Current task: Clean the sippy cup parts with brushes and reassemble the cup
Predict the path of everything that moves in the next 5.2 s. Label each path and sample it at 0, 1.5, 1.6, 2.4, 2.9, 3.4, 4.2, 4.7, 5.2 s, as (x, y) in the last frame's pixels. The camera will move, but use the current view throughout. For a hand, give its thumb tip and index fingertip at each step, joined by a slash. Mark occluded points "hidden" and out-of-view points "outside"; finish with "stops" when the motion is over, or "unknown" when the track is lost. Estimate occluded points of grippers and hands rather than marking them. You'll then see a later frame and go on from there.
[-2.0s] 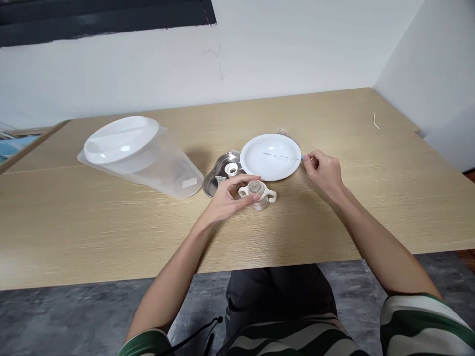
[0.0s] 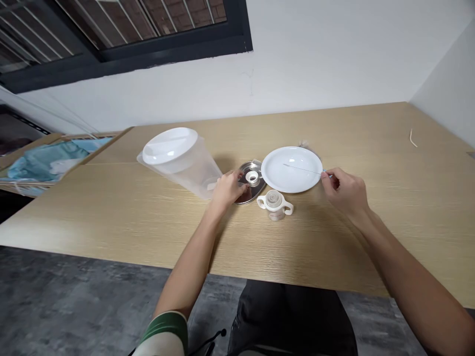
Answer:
white screw collar ring: (252, 177) (252, 177) (251, 177) (251, 172) (252, 171) (238, 170) (235, 174) (237, 172) (234, 176)
clear silicone spout: (241, 185) (252, 175) stops
thin straw brush with blue handle: (312, 171) (312, 171) (312, 172) (312, 171) (311, 170) (300, 169) (296, 173) (292, 176) (292, 176)
left hand: (245, 185)/(244, 177) (255, 177)/(254, 170) (256, 178)/(254, 171) (255, 177)/(252, 169) (258, 179)/(248, 161) (257, 179)/(243, 159) (256, 183)/(242, 164) (257, 184)/(242, 167) (257, 185)/(241, 171)
right hand: (324, 175)/(325, 181) (322, 177)/(323, 182) (323, 177)/(323, 183) (324, 176)/(324, 182) (324, 176)/(324, 182) (315, 170)/(318, 173) (251, 173)/(254, 168) (248, 172)/(253, 166) (247, 169)/(251, 165)

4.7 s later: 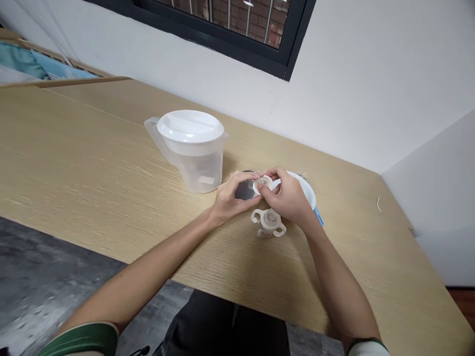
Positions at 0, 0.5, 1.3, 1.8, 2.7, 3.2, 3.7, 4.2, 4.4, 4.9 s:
left hand: (263, 199)/(257, 178) (264, 200)/(257, 183) (264, 202)/(255, 178) (264, 201)/(254, 180) (264, 200)/(254, 184) (264, 201)/(254, 183) (265, 201)/(253, 182) (264, 203)/(254, 185) (263, 203)/(255, 186) (263, 202)/(257, 189)

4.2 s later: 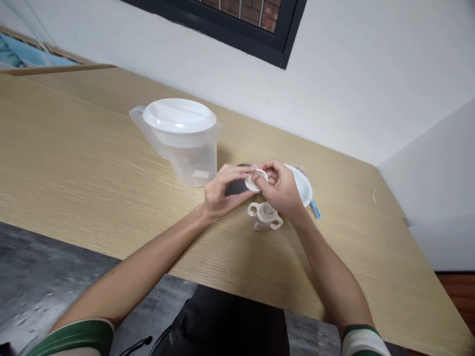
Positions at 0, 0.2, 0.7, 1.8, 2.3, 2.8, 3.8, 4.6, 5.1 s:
left hand: (259, 195)/(249, 177) (258, 196)/(249, 178) (258, 195)/(251, 181) (261, 198)/(251, 180) (259, 198)/(248, 180) (261, 199)/(251, 181) (262, 200)/(252, 180) (263, 203)/(249, 176) (263, 205)/(251, 179)
right hand: (252, 176)/(257, 171) (254, 176)/(258, 173) (254, 178)/(258, 175) (262, 189)/(256, 176) (256, 189)/(260, 176) (255, 187)/(261, 177) (254, 184)/(261, 177) (266, 168)/(270, 178) (262, 183)/(264, 181)

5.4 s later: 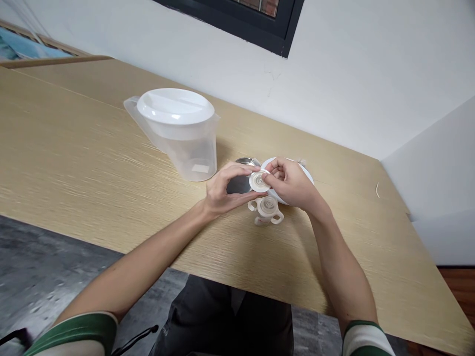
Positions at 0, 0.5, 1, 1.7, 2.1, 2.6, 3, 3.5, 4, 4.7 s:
white screw collar ring: (260, 181) (260, 177) (260, 180) (260, 178) (259, 180) (259, 180) (260, 180) (260, 176) (257, 169) (262, 177)
clear silicone spout: (259, 181) (260, 177) (260, 179) (259, 178) (259, 179) (259, 179) (260, 178) (259, 176) (257, 169) (262, 176)
left hand: (264, 198)/(252, 173) (264, 194)/(252, 167) (264, 195)/(255, 174) (264, 194)/(253, 171) (265, 196)/(253, 174) (264, 195)/(254, 174) (264, 193)/(255, 175) (263, 195)/(250, 170) (261, 188)/(249, 166) (262, 194)/(254, 170)
right hand: (262, 178)/(265, 175) (271, 168)/(266, 176) (266, 179)/(262, 177) (266, 180)/(262, 177) (266, 181)/(264, 181) (264, 178)/(267, 177) (260, 176)/(267, 174) (282, 155)/(278, 165) (280, 150)/(274, 163) (262, 181)/(263, 171)

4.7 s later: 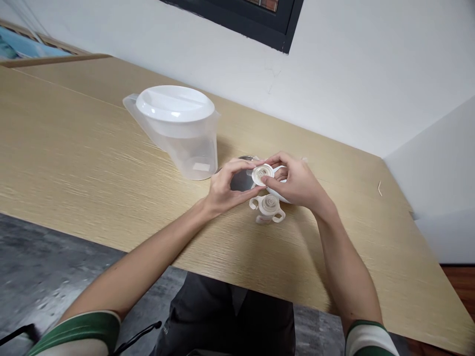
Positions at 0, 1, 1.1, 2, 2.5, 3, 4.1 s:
white screw collar ring: (263, 175) (251, 155) (247, 153) (256, 161) (261, 169) (277, 185) (270, 204)
clear silicone spout: (263, 174) (257, 164) (252, 158) (261, 151) (267, 162) (282, 180) (274, 201)
left hand: (263, 193)/(255, 168) (248, 160)/(245, 147) (241, 152)/(247, 148) (247, 155)/(262, 162) (257, 173)/(261, 161) (269, 220)/(275, 175) (268, 223)/(278, 184)
right hand: (263, 179)/(264, 169) (281, 143)/(278, 158) (272, 151)/(274, 154) (266, 156)/(269, 149) (256, 177)/(263, 154) (277, 194)/(270, 174) (277, 208)/(260, 204)

